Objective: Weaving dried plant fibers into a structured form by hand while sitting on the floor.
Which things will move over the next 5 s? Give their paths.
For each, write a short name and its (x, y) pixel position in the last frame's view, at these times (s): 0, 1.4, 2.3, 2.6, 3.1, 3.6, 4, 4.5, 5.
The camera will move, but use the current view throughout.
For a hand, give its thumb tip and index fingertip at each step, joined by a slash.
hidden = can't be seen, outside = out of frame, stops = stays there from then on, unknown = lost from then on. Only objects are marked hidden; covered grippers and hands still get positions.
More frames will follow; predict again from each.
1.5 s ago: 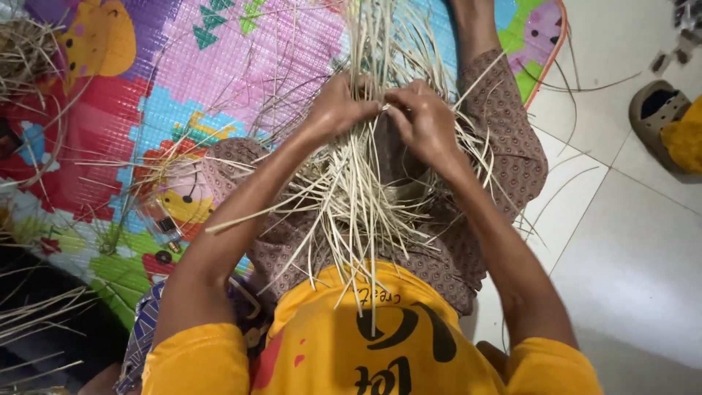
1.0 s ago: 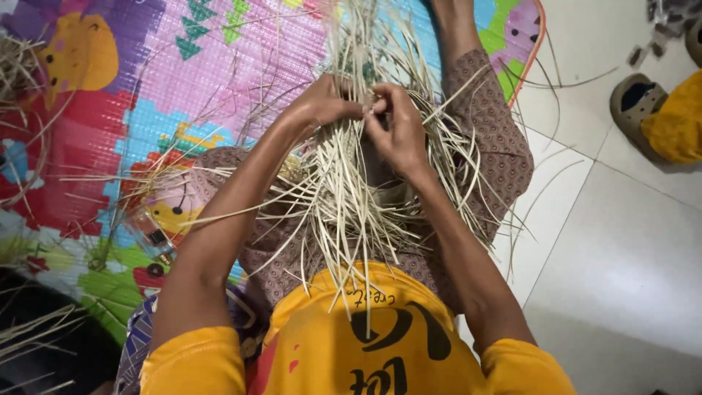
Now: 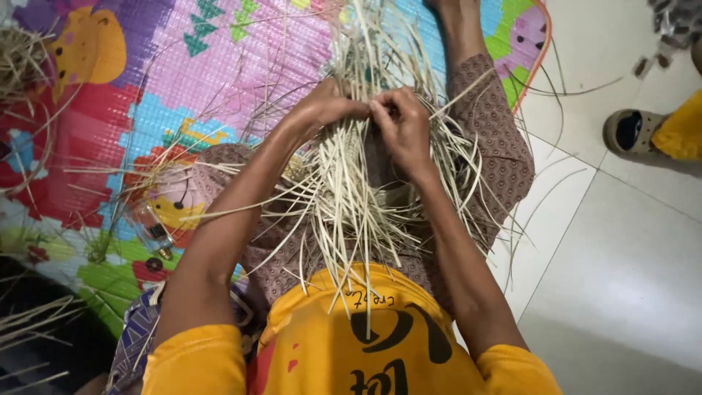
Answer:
left hand: (372, 114)/(360, 104) (366, 111)/(355, 110) (327, 113)/(320, 119) (354, 111)/(326, 119) (355, 112)/(340, 117) (356, 114)/(342, 117) (356, 111)/(337, 114) (356, 117)/(336, 118) (356, 112)/(354, 112)
right hand: (372, 103)/(377, 102) (346, 144)/(350, 146) (248, 165)/(250, 134) (259, 196)/(252, 168) (363, 171)/(360, 171) (379, 136)/(362, 134) (378, 132)/(384, 105) (360, 117)/(363, 112) (363, 84)/(363, 92)

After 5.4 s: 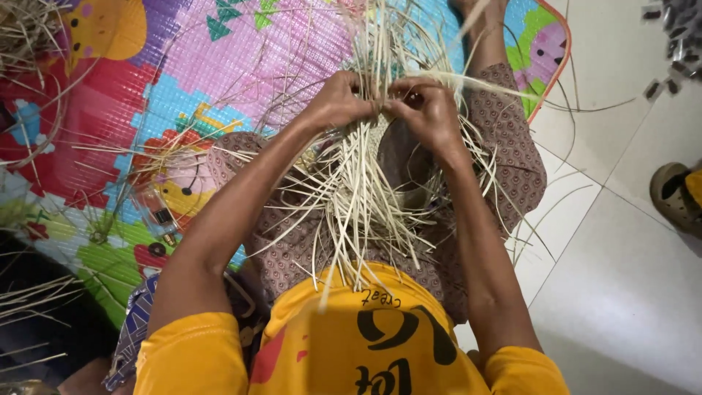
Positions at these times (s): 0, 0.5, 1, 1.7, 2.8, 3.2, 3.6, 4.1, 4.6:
left hand: (390, 104)/(378, 103) (393, 111)/(373, 109) (392, 109)/(382, 110) (393, 112)/(378, 109) (377, 111)/(370, 100) (394, 109)/(385, 113) (402, 108)/(387, 108) (395, 116)/(383, 105) (390, 112)/(387, 110)
right hand: (389, 104)/(392, 90) (392, 107)/(390, 109) (395, 107)/(394, 100) (392, 107)/(393, 96) (399, 119)/(401, 116) (398, 94)/(400, 99) (394, 104)/(396, 101) (409, 98)/(404, 100) (404, 103)/(404, 99)

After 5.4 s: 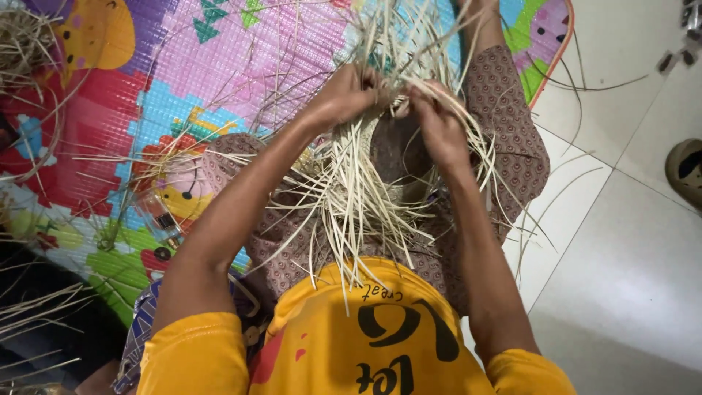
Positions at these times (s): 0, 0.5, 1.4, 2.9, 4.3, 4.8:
partly woven straw basket: (391, 148) (395, 151) (392, 150) (392, 156) (389, 157) (403, 159)
left hand: (390, 96)/(380, 97) (360, 60)/(372, 69) (388, 101)/(371, 85) (380, 83)/(374, 85) (365, 114)/(366, 102) (362, 144)/(364, 115)
right hand: (406, 94)/(402, 87) (384, 149)/(376, 145) (402, 103)/(405, 97) (424, 129)/(446, 100) (405, 174)/(450, 153) (415, 177)/(456, 145)

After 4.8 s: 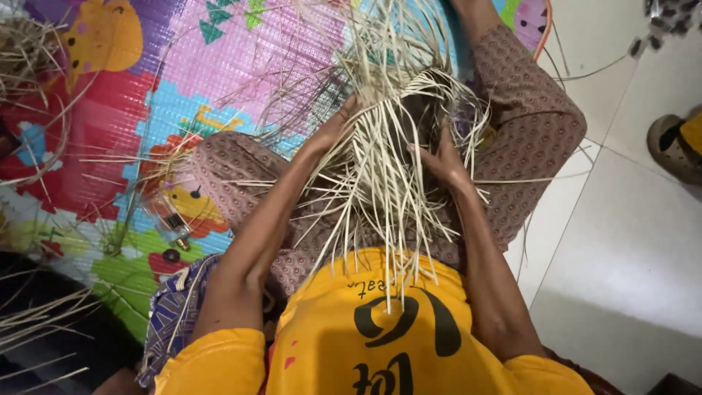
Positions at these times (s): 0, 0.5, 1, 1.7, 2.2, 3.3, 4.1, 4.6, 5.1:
partly woven straw basket: (397, 129) (382, 124) (370, 135) (367, 137) (362, 132) (366, 133) (368, 131) stops
left hand: (357, 117)/(357, 90) (292, 77)/(282, 80) (335, 114)/(323, 120) (339, 112)/(332, 116) (336, 106)/(329, 114) stops
right hand: (409, 147)/(447, 116) (654, 138)/(645, 127) (361, 136)/(351, 128) (361, 118)/(348, 104) (358, 98)/(354, 96) (349, 101)/(341, 102) (359, 108)/(354, 101) (358, 99)/(348, 100) (346, 105)/(345, 100)

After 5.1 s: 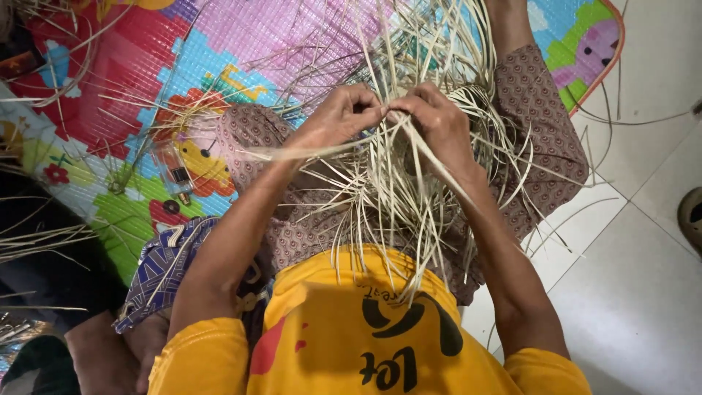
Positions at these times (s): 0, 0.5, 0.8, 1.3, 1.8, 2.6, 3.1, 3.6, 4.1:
left hand: (381, 117)/(379, 123) (378, 119)/(372, 125) (384, 122)/(377, 128) (392, 121)/(390, 120) (391, 116)/(390, 114) (393, 121)/(391, 113) (395, 117)/(391, 121) stops
right hand: (395, 114)/(396, 109) (390, 111)/(397, 115) (388, 124)/(395, 125) (389, 93)/(395, 93) (397, 129)/(404, 126) (399, 118)/(407, 109) (414, 134)/(416, 121) (407, 110)/(409, 114) (415, 119)/(407, 110)

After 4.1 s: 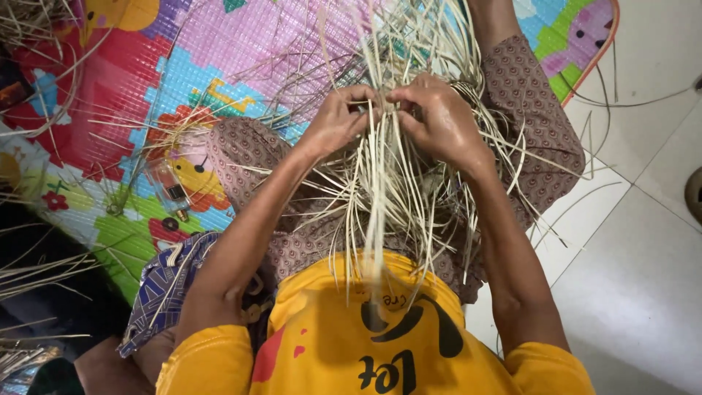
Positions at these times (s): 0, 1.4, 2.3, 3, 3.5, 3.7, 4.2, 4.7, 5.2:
left hand: (381, 111)/(377, 114) (382, 117)/(377, 118) (386, 116)/(381, 118) (389, 119)/(384, 118) (397, 121)/(391, 111) (392, 119)/(387, 111) (398, 118)/(387, 114) (391, 116)/(386, 118) (392, 121)/(383, 122)
right hand: (402, 111)/(393, 102) (412, 126)/(413, 120) (402, 124)/(406, 136) (402, 115)/(406, 119) (397, 103)/(403, 98) (404, 108)/(407, 103) (398, 108)/(407, 108) (402, 105)/(404, 104) (404, 115)/(403, 110)

